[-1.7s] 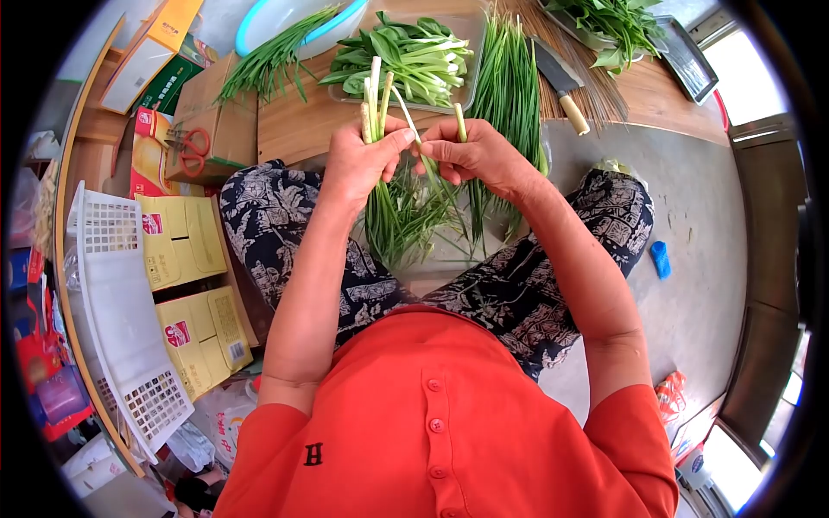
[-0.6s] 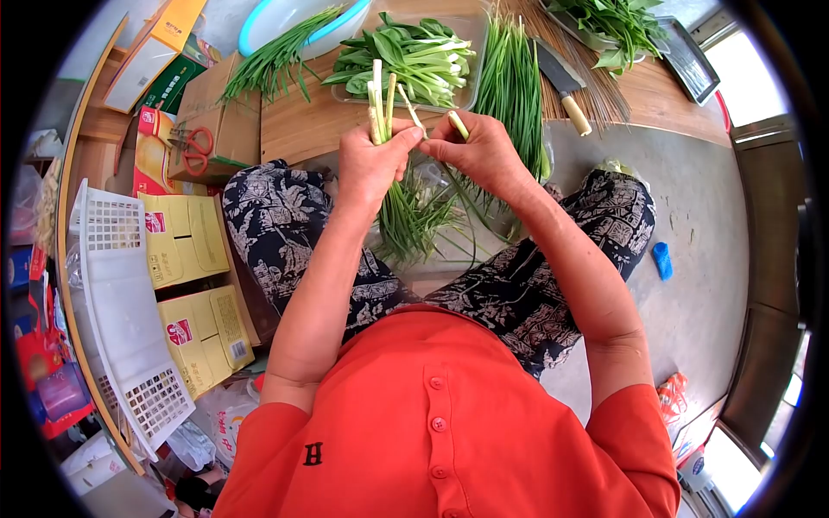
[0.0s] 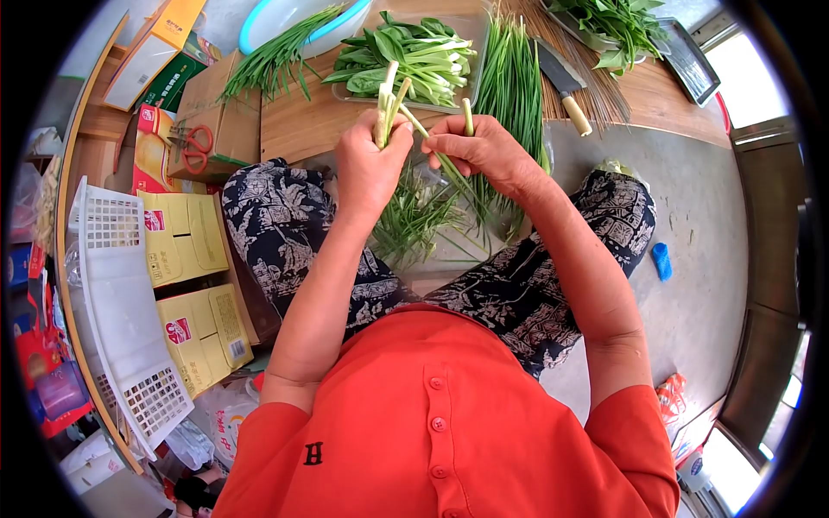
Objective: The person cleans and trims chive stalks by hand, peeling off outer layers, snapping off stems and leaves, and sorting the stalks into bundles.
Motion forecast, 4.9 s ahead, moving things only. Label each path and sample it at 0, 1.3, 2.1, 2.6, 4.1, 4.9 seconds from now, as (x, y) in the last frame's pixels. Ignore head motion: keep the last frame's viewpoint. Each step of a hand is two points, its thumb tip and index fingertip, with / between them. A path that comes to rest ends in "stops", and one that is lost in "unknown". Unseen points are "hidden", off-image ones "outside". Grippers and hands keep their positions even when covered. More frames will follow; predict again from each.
bunch of chive stalks: (381, 149) (373, 175) (403, 176) (398, 175) (395, 167) (371, 138)
left hand: (408, 129)/(404, 130) (407, 119)/(405, 121) (445, 141)/(439, 141) (440, 139)/(439, 141) (428, 122)/(428, 122) (390, 108)/(382, 107)
right hand: (430, 141)/(429, 152) (419, 161)/(426, 169) (452, 98)/(454, 110) (454, 95)/(443, 109) (432, 127)/(438, 126) (431, 135)/(429, 143)

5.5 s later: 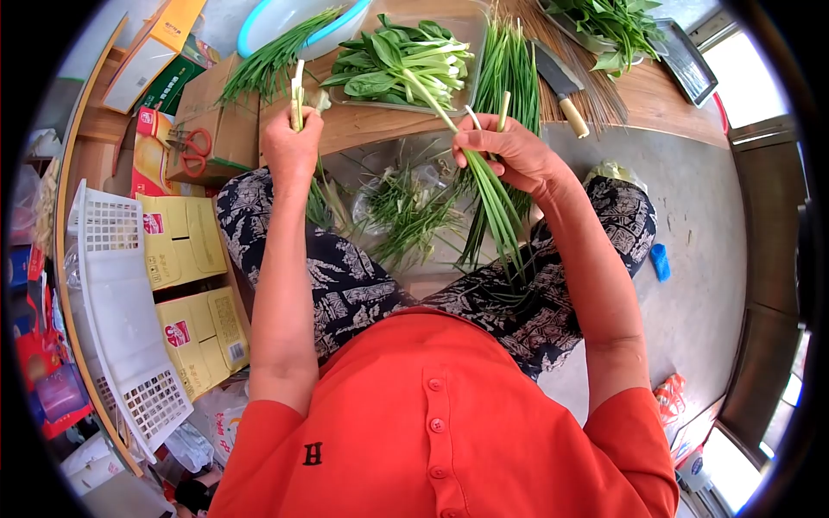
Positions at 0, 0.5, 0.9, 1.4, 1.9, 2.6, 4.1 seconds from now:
bunch of chive stalks: (303, 153) (376, 171) (393, 179) (398, 180) (403, 180) (357, 163) (387, 152)
bunch of peeled chive stalks: (488, 175) (470, 180) (471, 163) (491, 136) (482, 152) (499, 143) (482, 169)
left hand: (313, 112)/(309, 113) (415, 118)/(411, 119) (431, 140)/(425, 143) (440, 149)/(437, 148) (431, 129)/(445, 132) (390, 128)/(395, 131) (418, 124)/(410, 123)
right hand: (458, 135)/(459, 142) (429, 146)/(434, 149) (438, 123)/(446, 127) (486, 78)/(473, 94) (445, 106)/(449, 119) (478, 78)/(473, 95) (438, 133)/(444, 139)

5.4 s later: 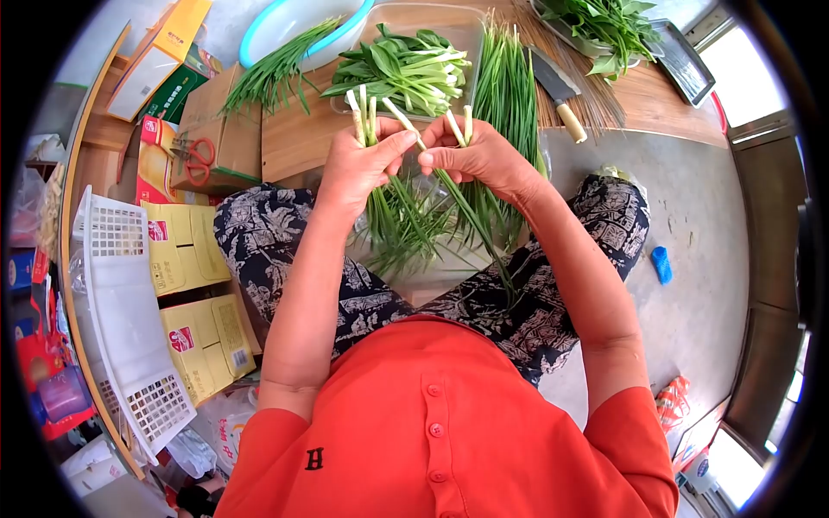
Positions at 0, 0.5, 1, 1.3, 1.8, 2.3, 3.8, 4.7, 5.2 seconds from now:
bunch of chive stalks: (373, 179) (384, 177) (357, 177) (333, 185) (388, 170) (358, 166) (391, 179) (375, 169) (341, 181)
bunch of peeled chive stalks: (473, 179) (473, 176) (476, 171) (493, 157) (477, 171) (475, 168) (471, 166) (466, 172) (472, 168)
left hand: (413, 135)/(413, 136) (412, 144)/(414, 145) (381, 148)/(380, 148) (363, 157)/(365, 151) (430, 125)/(425, 132) (383, 117)/(383, 121) (426, 133)/(432, 136) (406, 131)/(401, 122) (361, 142)/(365, 136)
right hand: (422, 155)/(426, 155) (420, 153)/(432, 152) (445, 128)/(441, 121) (474, 95)/(455, 95) (434, 135)/(424, 113) (440, 129)/(429, 122) (442, 111)/(447, 120) (424, 146)/(422, 140) (445, 129)/(439, 133)

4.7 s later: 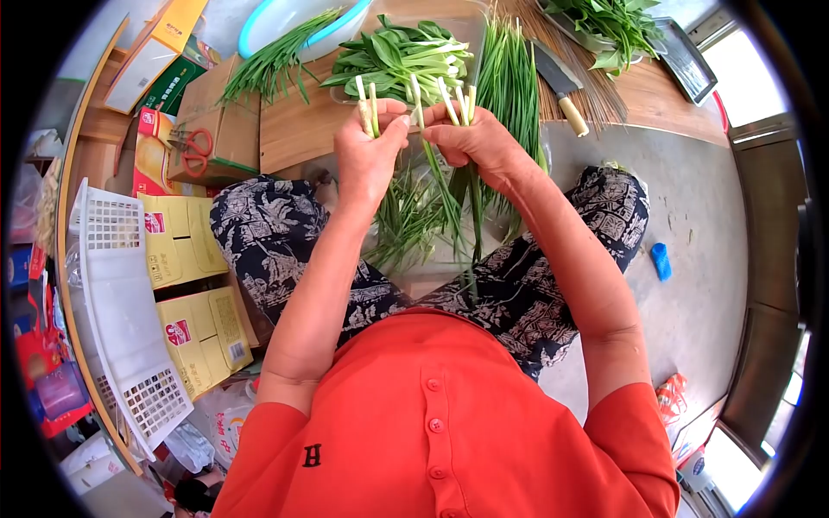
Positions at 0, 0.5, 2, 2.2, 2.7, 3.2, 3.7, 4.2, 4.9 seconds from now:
bunch of chive stalks: (376, 158) (340, 170) (380, 174) (377, 179) (363, 175) (365, 170) (355, 168) (366, 174) (347, 189)
bunch of peeled chive stalks: (468, 162) (474, 158) (466, 164) (457, 177) (441, 183) (437, 182) (450, 182) (451, 182) (467, 176)
left hand: (407, 119)/(402, 111) (361, 131)/(365, 125) (411, 132)/(408, 131) (409, 136)/(406, 136) (398, 144)/(398, 146) (387, 150)/(385, 151) (386, 147)/(383, 139) (405, 146)/(401, 149) (363, 136)/(369, 142)
right hand: (426, 134)/(424, 129) (447, 118)/(441, 122) (427, 113)/(428, 124) (415, 139)/(418, 143) (401, 152)/(406, 158) (400, 156)/(402, 163) (416, 150)/(421, 156) (409, 162)/(419, 164) (424, 154)/(435, 152)

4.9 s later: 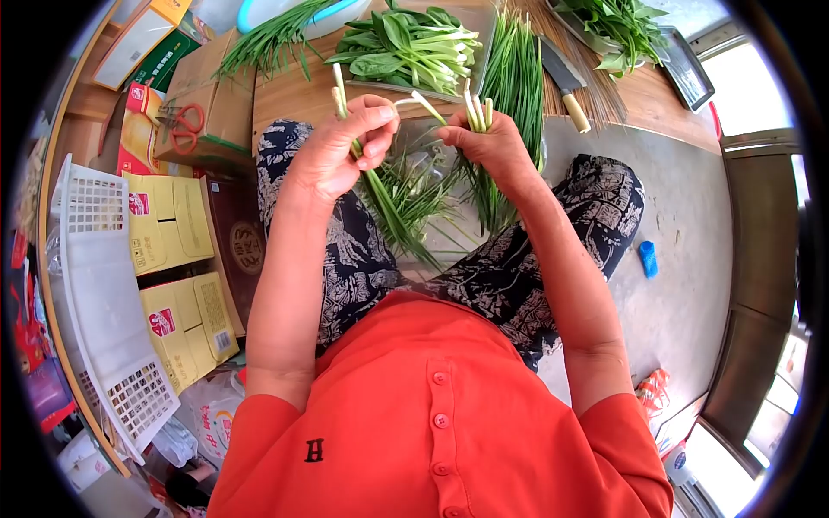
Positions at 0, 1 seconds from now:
bunch of chive stalks: (364, 166) (378, 149)
left hand: (387, 110)/(391, 118) (417, 109)/(419, 111)
right hand: (441, 136)/(452, 136) (432, 138)/(431, 141)

